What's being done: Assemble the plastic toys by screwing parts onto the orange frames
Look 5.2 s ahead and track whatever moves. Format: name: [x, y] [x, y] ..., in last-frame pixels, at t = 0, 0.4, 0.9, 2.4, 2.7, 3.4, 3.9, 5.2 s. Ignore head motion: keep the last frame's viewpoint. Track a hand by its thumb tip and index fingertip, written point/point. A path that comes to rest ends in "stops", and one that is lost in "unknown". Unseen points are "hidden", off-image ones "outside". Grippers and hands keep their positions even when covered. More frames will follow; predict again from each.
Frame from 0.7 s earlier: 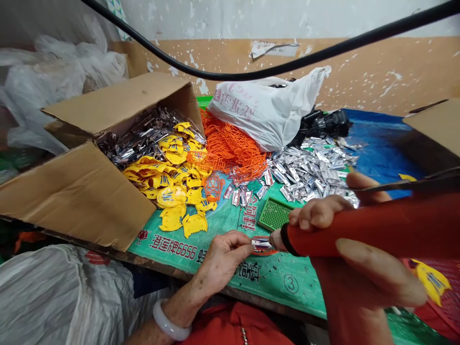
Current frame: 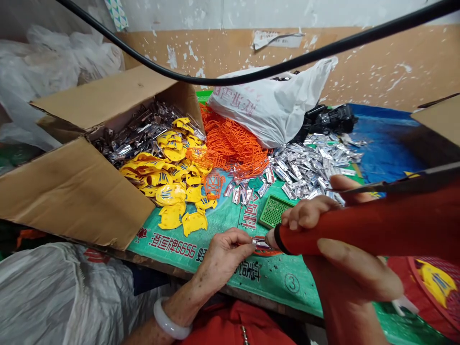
orange electric screwdriver: [374, 228] [372, 227] [379, 222] hidden hidden [421, 109] stops
orange toy frame with silver and teal parts: [263, 246] [263, 247] [262, 249] [263, 236] [261, 235] [257, 246] [257, 240] [245, 248]
left hand: [255, 246]/[258, 251] [257, 244]/[257, 252] [254, 245]/[257, 256] [251, 258]/[261, 262] [254, 258]/[255, 256] [258, 261]/[266, 268] [251, 278]/[274, 272] [238, 230]/[255, 231]
right hand: [326, 238]/[339, 180] [316, 238]/[335, 183] [298, 243]/[315, 190] unknown

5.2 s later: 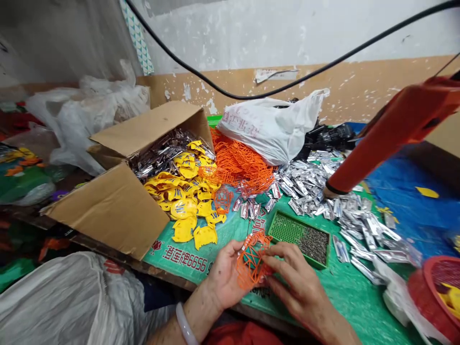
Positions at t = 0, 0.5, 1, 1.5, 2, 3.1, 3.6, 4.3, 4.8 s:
orange toy frame with silver and teal parts: [253, 261] [245, 259] [239, 268] [209, 293] [185, 278] [240, 264] [244, 262] [242, 258] [241, 241]
yellow toy hood with blue stripes: [205, 236] [205, 236] [205, 236] [205, 236] hidden [247, 240] [263, 233] [263, 233] [252, 238]
left hand: [246, 243]/[262, 244] [240, 242]/[259, 242] [228, 239]/[248, 241] [203, 272]/[211, 263] [182, 259]/[190, 244] [239, 239]/[243, 230] [236, 243]/[241, 231] [235, 241]/[240, 229] [241, 256]/[249, 234]
right hand: [269, 272]/[259, 261] [278, 264]/[271, 253] [252, 287]/[243, 282] [217, 231]/[217, 240] unknown

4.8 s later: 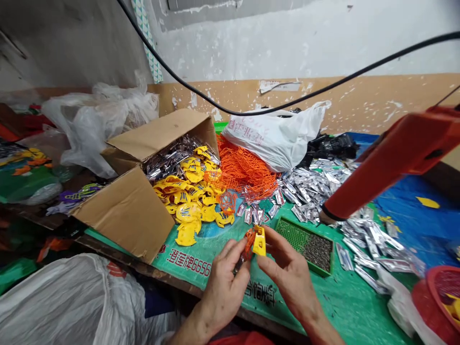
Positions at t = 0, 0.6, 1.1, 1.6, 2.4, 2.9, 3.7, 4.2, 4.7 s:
orange electric screwdriver: [388, 161] [388, 161] [388, 161] [388, 161] [388, 161] [388, 161] [368, 163] [350, 184] [352, 187]
orange toy frame with silver and teal parts: [248, 245] [245, 250] [247, 250] [246, 251] [250, 288] [252, 300] [255, 300] [260, 294] [263, 295]
yellow toy hood with blue stripes: [259, 242] [284, 265] [286, 262] [283, 261] [258, 241] [258, 255] [262, 260] [266, 255] [268, 255]
left hand: [249, 261]/[256, 238] [267, 282]/[279, 256] [270, 281]/[280, 258] [268, 282]/[279, 257] [253, 249]/[258, 255] [263, 259]/[265, 269] [265, 264]/[267, 268] [270, 260]/[272, 266] [271, 261]/[274, 269]
right hand: [257, 256]/[259, 228] [292, 288]/[281, 244] [287, 284]/[283, 243] [287, 289]/[282, 243] [259, 248]/[260, 236] [255, 259]/[258, 249] [318, 174]/[329, 163] [312, 190]/[323, 193] [314, 193]/[322, 197]

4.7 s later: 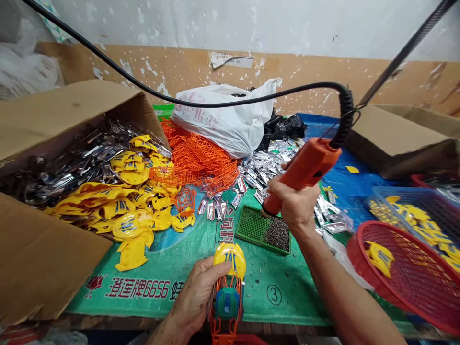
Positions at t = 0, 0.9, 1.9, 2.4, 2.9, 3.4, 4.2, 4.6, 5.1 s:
orange electric screwdriver: [302, 174] [343, 175] [313, 213] [313, 218] [318, 229] [340, 177] [311, 180] [311, 179] [329, 236]
left hand: [234, 263]/[238, 269] [235, 259]/[239, 263] [237, 262]/[241, 265] [237, 263]/[243, 264] [237, 263]/[240, 271] [236, 259]/[241, 263] [237, 259]/[242, 264] [235, 254]/[239, 259] [235, 252]/[237, 257]
right hand: [269, 180]/[277, 183] [292, 182]/[305, 163] [255, 229]/[265, 187] [253, 234]/[263, 194] [252, 242]/[262, 206] [285, 184]/[294, 175] [274, 185]/[287, 170] [272, 184]/[287, 169] [300, 244]/[308, 186]

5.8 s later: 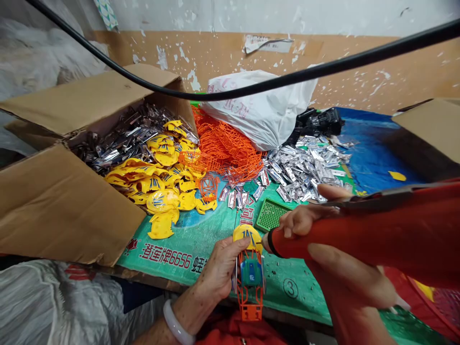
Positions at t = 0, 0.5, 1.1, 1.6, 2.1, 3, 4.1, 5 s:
orange electric screwdriver: [370, 228] [384, 234] [405, 240] outside [374, 180] [369, 181] hidden [403, 235]
orange toy frame with silver and teal parts: [251, 282] [248, 279] [246, 278] [249, 279] [252, 283] [250, 294] [257, 289] [254, 288]
yellow toy hood with blue stripes: [247, 238] [245, 237] [244, 237] [249, 237] [253, 240] [255, 250] [257, 243] [253, 242]
left hand: [255, 239]/[255, 245] [253, 238]/[252, 241] [253, 237]/[251, 241] [255, 238]/[257, 242] [258, 242]/[260, 246] [256, 255]/[258, 263] [262, 251]/[265, 251] [256, 250]/[262, 252]
right hand: [311, 243]/[327, 188] [300, 240]/[314, 196] [292, 242]/[303, 198] [342, 193]/[368, 166] [314, 184]/[332, 170] [311, 184]/[329, 173] [318, 231]/[334, 184] [296, 241]/[308, 195]

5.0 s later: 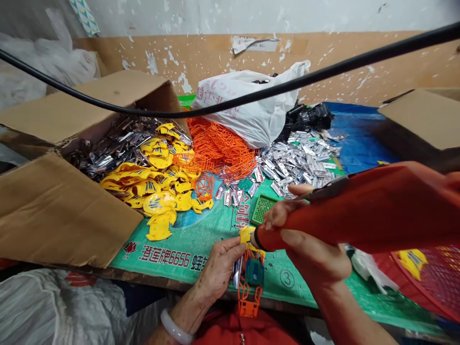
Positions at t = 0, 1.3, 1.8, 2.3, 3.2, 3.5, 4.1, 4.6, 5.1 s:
orange electric screwdriver: [363, 213] [382, 126] hidden hidden hidden [344, 145] stops
orange toy frame with silver and teal parts: [251, 280] [240, 288] [165, 335] outside hidden hidden hidden hidden hidden
yellow toy hood with blue stripes: [249, 237] [244, 244] [255, 236] [81, 341] hidden hidden hidden hidden hidden
bare orange toy frame: [204, 186] [204, 186] [204, 186] [204, 186] [204, 186] [204, 186] [204, 183] [194, 193] [221, 242]
left hand: [251, 244]/[258, 245] [235, 253]/[239, 253] [254, 275]/[253, 267] outside outside [141, 298]/[151, 281] [208, 207]/[210, 203] [192, 199]/[196, 201] [207, 232]/[206, 221]
right hand: [281, 229]/[292, 186] [308, 186]/[362, 156] unknown

